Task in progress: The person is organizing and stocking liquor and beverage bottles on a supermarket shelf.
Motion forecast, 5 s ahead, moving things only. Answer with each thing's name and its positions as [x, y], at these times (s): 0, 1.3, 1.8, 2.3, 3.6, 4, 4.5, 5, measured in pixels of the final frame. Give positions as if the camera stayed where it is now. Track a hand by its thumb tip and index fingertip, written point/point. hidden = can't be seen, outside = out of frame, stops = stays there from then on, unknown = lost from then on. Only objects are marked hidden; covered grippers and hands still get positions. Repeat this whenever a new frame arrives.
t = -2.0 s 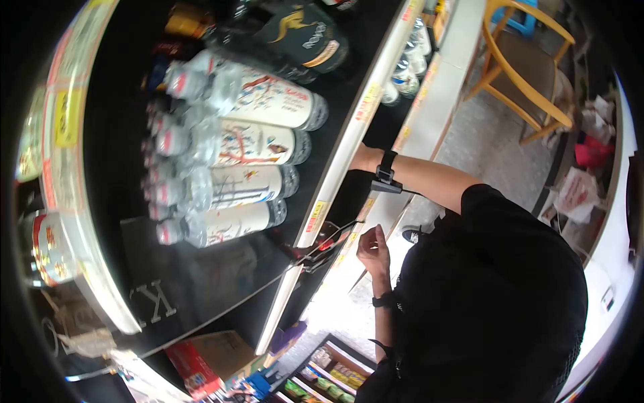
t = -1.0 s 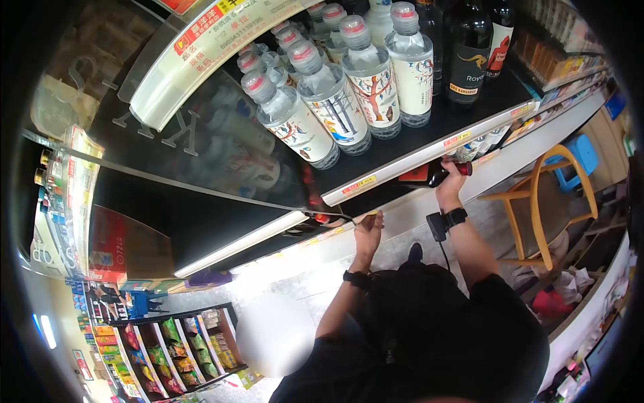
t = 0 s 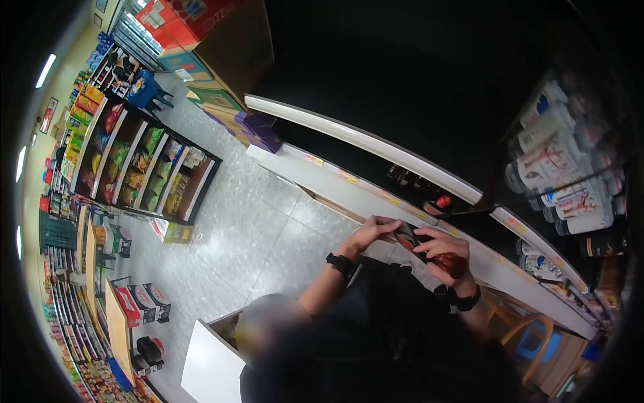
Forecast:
large dark liquor bottle with orange label: [428, 249] [364, 172] [358, 168] [368, 169] stops
small dark red-capped liquor bottle: hidden hidden hidden hidden hidden hidden [504, 241] [437, 235]
left hand: [396, 217]/[400, 223] [364, 175]/[358, 158] [366, 169]/[358, 157] [384, 188]/[373, 188] [469, 243]/[456, 247] [465, 237]/[455, 241] [458, 253]/[449, 246] [417, 246]/[409, 244]
right hand: [428, 261]/[429, 254] [358, 165]/[362, 154] [366, 156]/[368, 154] [427, 222]/[435, 212] [495, 223]/[498, 219] [493, 224]/[496, 221] [501, 238]/[508, 238] [436, 238]/[448, 232]

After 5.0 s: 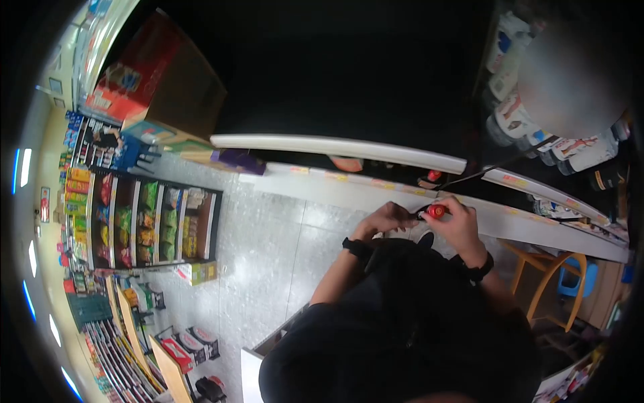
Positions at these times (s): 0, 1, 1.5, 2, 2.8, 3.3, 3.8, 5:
small dark red-capped liquor bottle: [428, 213] [404, 176] stops
dark red-capped liquor bottle: hidden hidden hidden hidden hidden hidden [491, 204] [316, 210]
left hand: [416, 225]/[409, 225] [400, 182]/[401, 189] [399, 183]/[400, 188] [408, 195]/[407, 197] [410, 203]/[407, 209] [394, 203]/[392, 208] [397, 222]/[395, 224] [307, 205]/[312, 196]
right hand: [428, 216]/[439, 206] [400, 172]/[411, 162] [400, 175]/[411, 164] [429, 211]/[426, 204] [464, 155]/[469, 147] [477, 153]/[483, 148] [495, 206]/[502, 202] [302, 208]/[312, 196]

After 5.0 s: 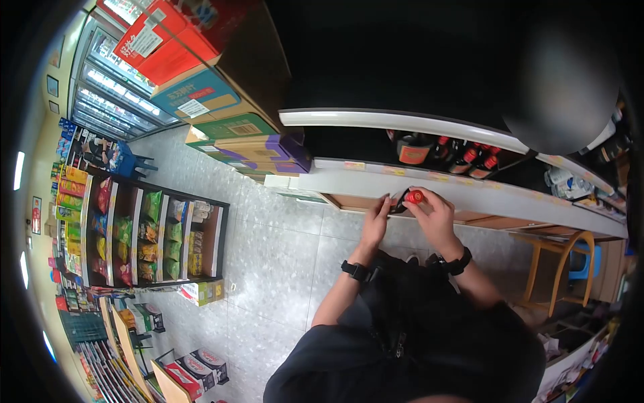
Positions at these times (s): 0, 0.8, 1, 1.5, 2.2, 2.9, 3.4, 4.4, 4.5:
dark red-capped liquor bottle: [404, 201] [367, 150] [367, 152] [382, 153] hidden hidden hidden hidden hidden
small dark red-capped liquor bottle: hidden hidden hidden hidden hidden hidden hidden [503, 207] [482, 204]
left hand: [386, 200]/[386, 192] [368, 146]/[363, 144] [369, 143]/[365, 140] [369, 146]/[372, 143] [413, 173]/[405, 186] [491, 217]/[485, 216] [493, 209]/[484, 211] [463, 219]/[467, 196] [453, 218]/[458, 194]
right hand: [404, 197]/[413, 184] [363, 143]/[370, 144] [365, 149]/[374, 146] [372, 152]/[391, 137] [444, 203]/[445, 202] [540, 153]/[536, 150] [536, 153]/[533, 150] [497, 208]/[505, 201] [475, 202]/[483, 195]

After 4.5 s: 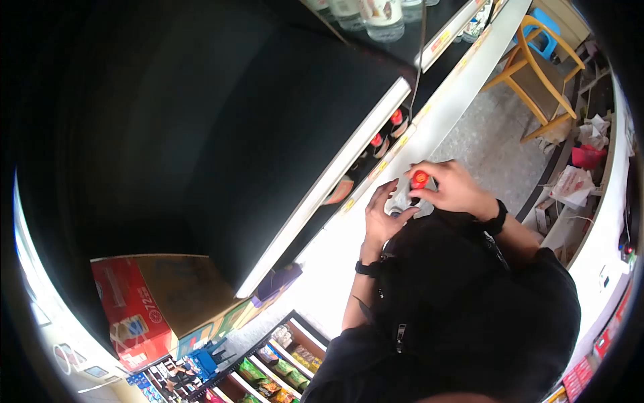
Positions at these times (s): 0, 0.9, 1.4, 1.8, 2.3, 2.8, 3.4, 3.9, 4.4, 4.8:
dark red-capped liquor bottle: hidden hidden hidden hidden hidden hidden hidden hidden [307, 212] [306, 198]
small dark red-capped liquor bottle: [418, 186] [319, 234] [310, 231] [314, 217] [333, 229] [364, 174] [361, 165] [353, 172] [362, 162] [362, 162]
left hand: [412, 207]/[395, 184] [324, 229]/[313, 219] [317, 227]/[307, 220] [321, 219]/[315, 211] [345, 226]/[335, 218] [379, 188]/[356, 177] [379, 184]/[357, 174] [367, 192]/[356, 183] [316, 213]/[293, 209] [315, 204]/[297, 198]
right hand: [409, 194]/[410, 178] [314, 239]/[309, 228] [307, 233]/[307, 221] [312, 226]/[317, 215] [339, 230]/[341, 216] [359, 180]/[362, 164] [350, 174]/[352, 160] [348, 174]/[352, 157] [366, 170]/[367, 151] [384, 172]/[384, 161]

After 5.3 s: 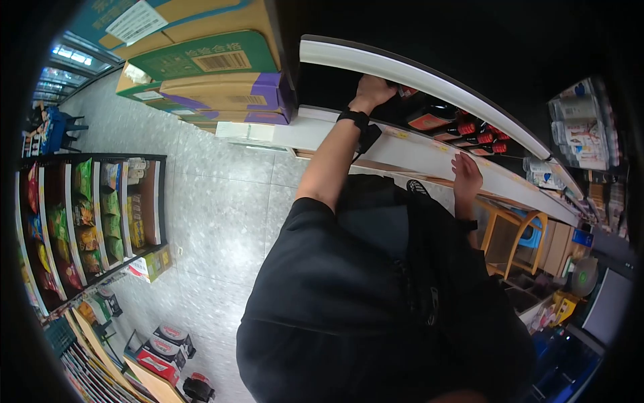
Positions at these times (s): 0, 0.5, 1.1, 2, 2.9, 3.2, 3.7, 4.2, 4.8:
left hand: [395, 82]/[391, 70] [401, 74]/[401, 70] [397, 63]/[398, 67] [326, 59]/[327, 68] [412, 132]/[420, 131] [478, 174]/[464, 183] [501, 185]/[490, 189] [494, 180]/[486, 181] [491, 179]/[480, 182]
right hand: [458, 156]/[460, 152] [456, 165]/[457, 161] [468, 183]/[467, 179] [473, 192]/[471, 189] [498, 197]/[497, 193] [522, 177]/[527, 176] [504, 134]/[506, 121] [492, 130]/[495, 120] [515, 146]/[518, 145]

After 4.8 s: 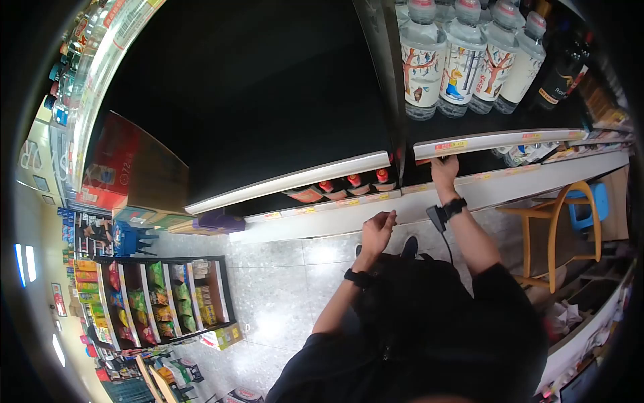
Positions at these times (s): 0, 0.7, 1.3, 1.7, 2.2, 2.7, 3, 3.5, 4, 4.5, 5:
large dark liquor bottle with orange label: [435, 160] [385, 230] [264, 228] [265, 205] [267, 201] [275, 202] hidden hidden hidden hidden hidden
left hand: [393, 213]/[392, 220] [351, 221]/[358, 227] [259, 231]/[271, 223] [252, 215]/[265, 203] [253, 201]/[266, 197] [264, 185]/[266, 178] [271, 176]/[271, 168] [274, 177]/[278, 169] [268, 170]/[273, 163] [272, 162]/[278, 157] [266, 169]/[275, 167]
right hand: [432, 151]/[440, 146] [381, 238]/[386, 220] [268, 234]/[259, 217] [257, 211]/[261, 197] [263, 202]/[270, 190] [274, 209]/[282, 190] [277, 221]/[283, 208] [289, 227]/[295, 214] [291, 231]/[298, 217] [300, 232]/[307, 219] [306, 234]/[314, 222]

